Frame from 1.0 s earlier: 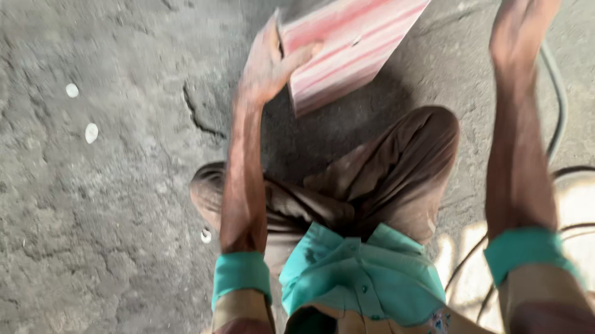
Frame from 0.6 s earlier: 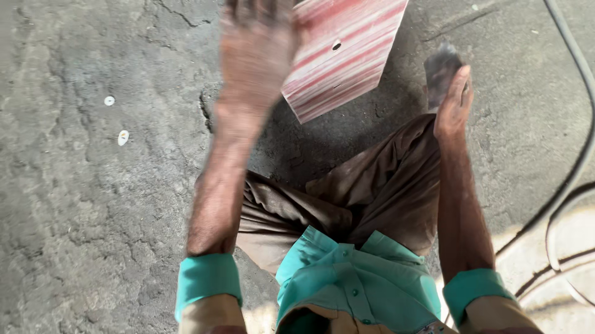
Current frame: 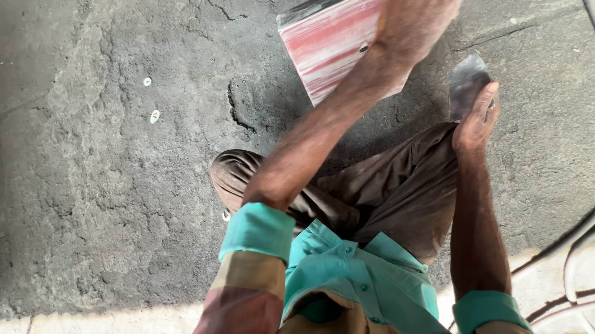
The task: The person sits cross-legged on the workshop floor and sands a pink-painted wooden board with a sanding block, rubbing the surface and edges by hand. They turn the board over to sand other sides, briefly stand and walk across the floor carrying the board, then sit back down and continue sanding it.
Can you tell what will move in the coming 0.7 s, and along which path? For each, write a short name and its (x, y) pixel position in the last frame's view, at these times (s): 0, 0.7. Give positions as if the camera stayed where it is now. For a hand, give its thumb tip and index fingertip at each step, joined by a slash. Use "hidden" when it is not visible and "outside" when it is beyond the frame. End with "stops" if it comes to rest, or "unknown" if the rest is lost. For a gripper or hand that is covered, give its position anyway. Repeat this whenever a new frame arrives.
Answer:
right hand: (498, 78)/(490, 74) (488, 82)/(460, 78)

